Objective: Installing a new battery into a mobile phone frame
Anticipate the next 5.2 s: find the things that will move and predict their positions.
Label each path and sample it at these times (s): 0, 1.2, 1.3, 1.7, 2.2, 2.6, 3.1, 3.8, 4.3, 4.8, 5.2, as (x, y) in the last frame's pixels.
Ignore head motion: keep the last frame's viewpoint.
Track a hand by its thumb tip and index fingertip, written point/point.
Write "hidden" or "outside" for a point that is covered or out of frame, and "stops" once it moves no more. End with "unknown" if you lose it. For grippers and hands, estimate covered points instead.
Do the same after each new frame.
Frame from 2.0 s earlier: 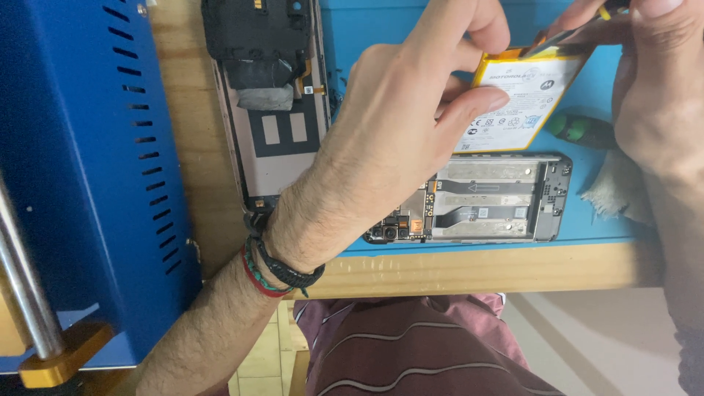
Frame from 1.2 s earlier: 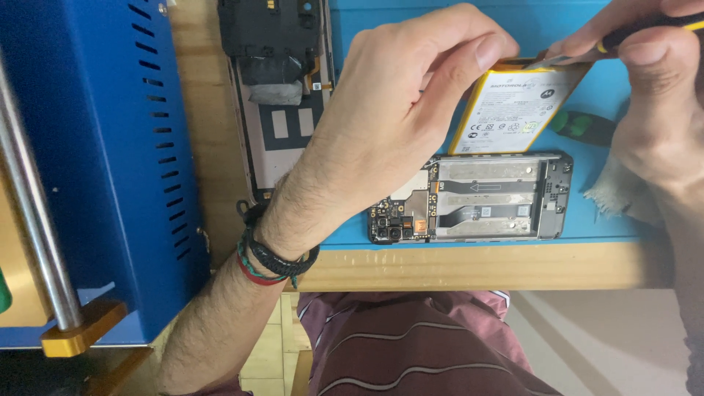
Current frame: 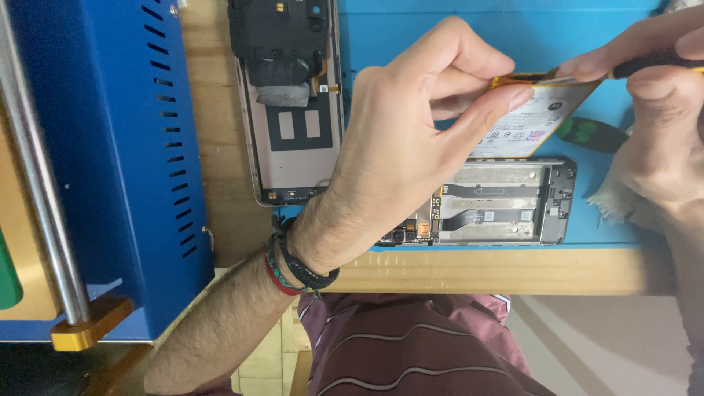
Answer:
white phone battery with yellow edges: (530, 118) (528, 119) (530, 119) (529, 117) (534, 121) (535, 121) (541, 120) (532, 118) (528, 121) (552, 92) (534, 114)
yellow and black metal pry tool: (638, 67) (643, 71) (648, 69) (643, 63) (645, 58) (646, 48) (636, 50) (620, 54) (624, 58) (688, 36) (652, 65)
left hand: (525, 95)/(498, 89) (482, 80)/(499, 96) (484, 79)/(510, 81) (524, 84)/(514, 81) (505, 73)/(521, 95) (502, 71)/(518, 95) (495, 74)/(504, 113) (501, 70)/(513, 102) (498, 71)/(517, 89) (533, 62)/(535, 1) (528, 66)/(518, 73)
right hand: (666, 58)/(644, 63) (648, 65)/(578, 86) (653, 64)/(581, 87) (672, 66)/(665, 53) (676, 55)/(590, 76) (687, 21)/(596, 75) (610, 91)/(632, 23) (552, 72)/(543, 78) (529, 75)/(547, 74) (565, 42)/(584, 50) (542, 60)/(556, 71)

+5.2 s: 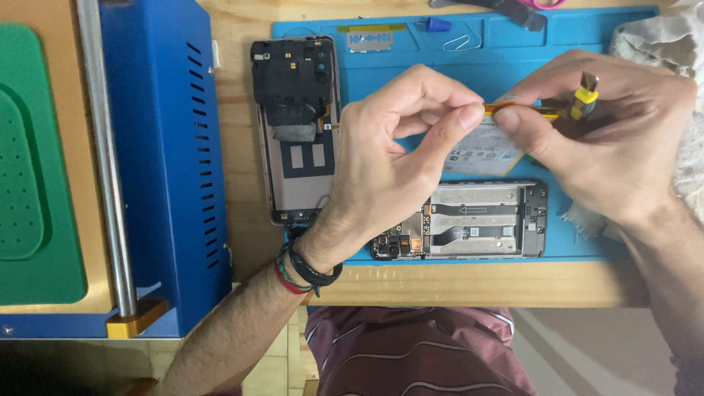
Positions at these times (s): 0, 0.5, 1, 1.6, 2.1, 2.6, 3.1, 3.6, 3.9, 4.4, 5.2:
white phone battery with yellow edges: (493, 143) (490, 143) (490, 143) (471, 122) (488, 117) (517, 216) (483, 218) stops
yellow and black metal pry tool: (583, 103) (582, 73) (588, 79) (589, 102) (564, 111) (564, 111) hidden hidden hidden hidden hidden
left hand: (475, 108)/(472, 113) (478, 103)/(484, 105) (477, 99)/(483, 111) (437, 79)/(437, 76) (439, 117)/(419, 132) (321, 275)/(312, 262) (340, 260)/(351, 256) (340, 258)/(358, 255) (340, 257)/(358, 254) (346, 254)/(357, 255) (401, 247)/(403, 232)
right hand: (499, 101)/(513, 109) (507, 91)/(513, 85) (501, 86)/(517, 89) (561, 97)/(554, 73) (464, 156)/(530, 75) (525, 259)/(540, 193) (502, 261)/(497, 206) (502, 261)/(497, 206) (511, 263)/(505, 208) (513, 258)/(504, 204) (515, 257)/(497, 201)

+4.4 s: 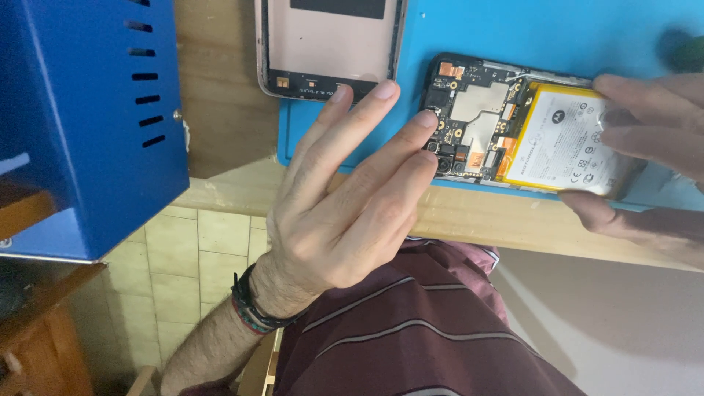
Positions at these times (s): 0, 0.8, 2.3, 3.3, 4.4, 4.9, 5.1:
white phone battery with yellow edges: (570, 142) (565, 144) (563, 146) (566, 141) (569, 142) (575, 146) (592, 143)
left hand: (407, 158)/(426, 162) (484, 160)/(496, 138) (489, 154)/(490, 134) (471, 175)/(479, 162) (458, 215)/(496, 142) (450, 225)/(511, 144) (460, 222)/(520, 144)
right hand: (578, 198)/(609, 123) (580, 197)/(603, 118) (569, 206)/(601, 131) (571, 197)/(604, 126) (562, 192)/(612, 120) (540, 207)/(558, 144) (503, 250)/(552, 165)

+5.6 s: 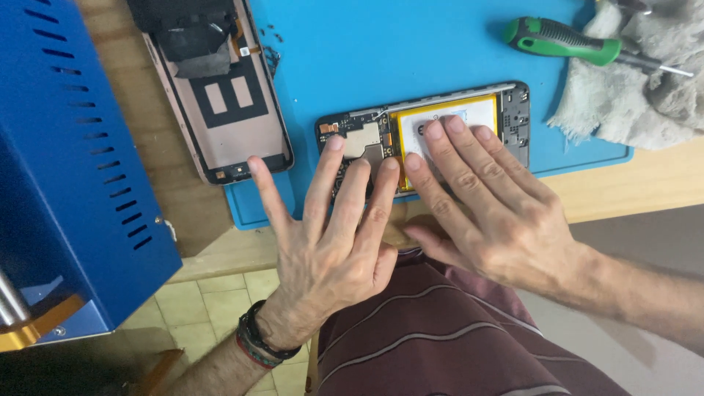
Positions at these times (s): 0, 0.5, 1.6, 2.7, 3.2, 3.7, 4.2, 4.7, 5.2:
left hand: (372, 225)/(391, 163) (377, 232)/(392, 166) (434, 166)/(419, 110) (427, 163)/(399, 106) (363, 190)/(343, 161) (404, 202)/(387, 157) (377, 220)/(392, 155) (344, 226)/(360, 169) (366, 182)/(375, 154)
right hand: (398, 226)/(406, 157) (397, 259)/(407, 161) (446, 244)/(467, 172) (417, 243)/(423, 157) (421, 227)/(417, 164) (431, 235)/(421, 211) (441, 225)/(430, 206) (426, 216)/(412, 204) (414, 213)/(385, 175)

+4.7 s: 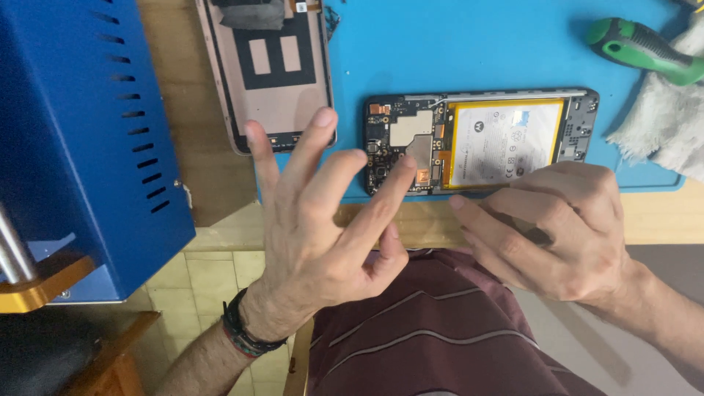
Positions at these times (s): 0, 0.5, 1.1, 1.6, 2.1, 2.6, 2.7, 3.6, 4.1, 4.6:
left hand: (382, 219)/(413, 161) (419, 176)/(432, 146) (434, 166)/(424, 146) (394, 212)/(426, 155) (398, 204)/(425, 153) (395, 214)/(433, 150) (395, 210)/(434, 148) (400, 217)/(434, 153) (396, 214)/(428, 148) (385, 199)/(409, 135)
right hand: (470, 220)/(458, 205) (461, 216)/(434, 171) (456, 227)/(436, 178) (475, 185)/(475, 142) (458, 162)/(436, 135) (515, 140)/(481, 115) (539, 135)/(501, 115) (496, 173)/(478, 136) (465, 191)/(433, 135) (487, 184)/(443, 149)

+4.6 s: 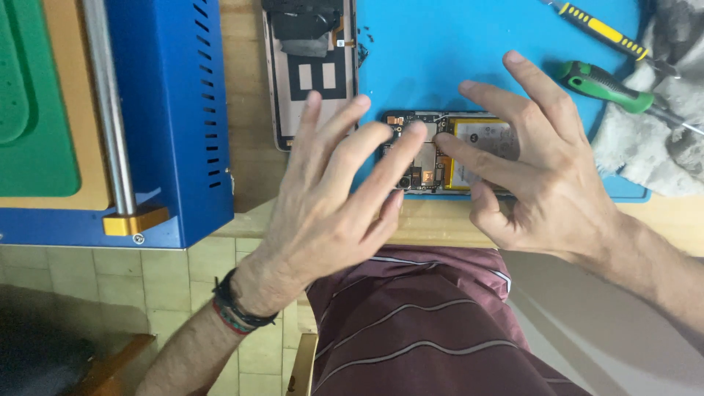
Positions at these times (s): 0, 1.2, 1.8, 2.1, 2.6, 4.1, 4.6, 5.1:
left hand: (396, 185)/(418, 127) (465, 351)/(500, 290) (434, 206)/(464, 176) (517, 166)/(521, 104) (369, 194)/(390, 212) (355, 170)/(352, 155) (366, 131)/(352, 95) (352, 127)/(330, 94)
right hand: (477, 172)/(443, 146) (489, 183)/(508, 123) (485, 181)/(502, 121) (487, 181)/(502, 126) (510, 139)/(514, 97) outside (388, 16)/(385, 12) (340, 23)/(347, 26)

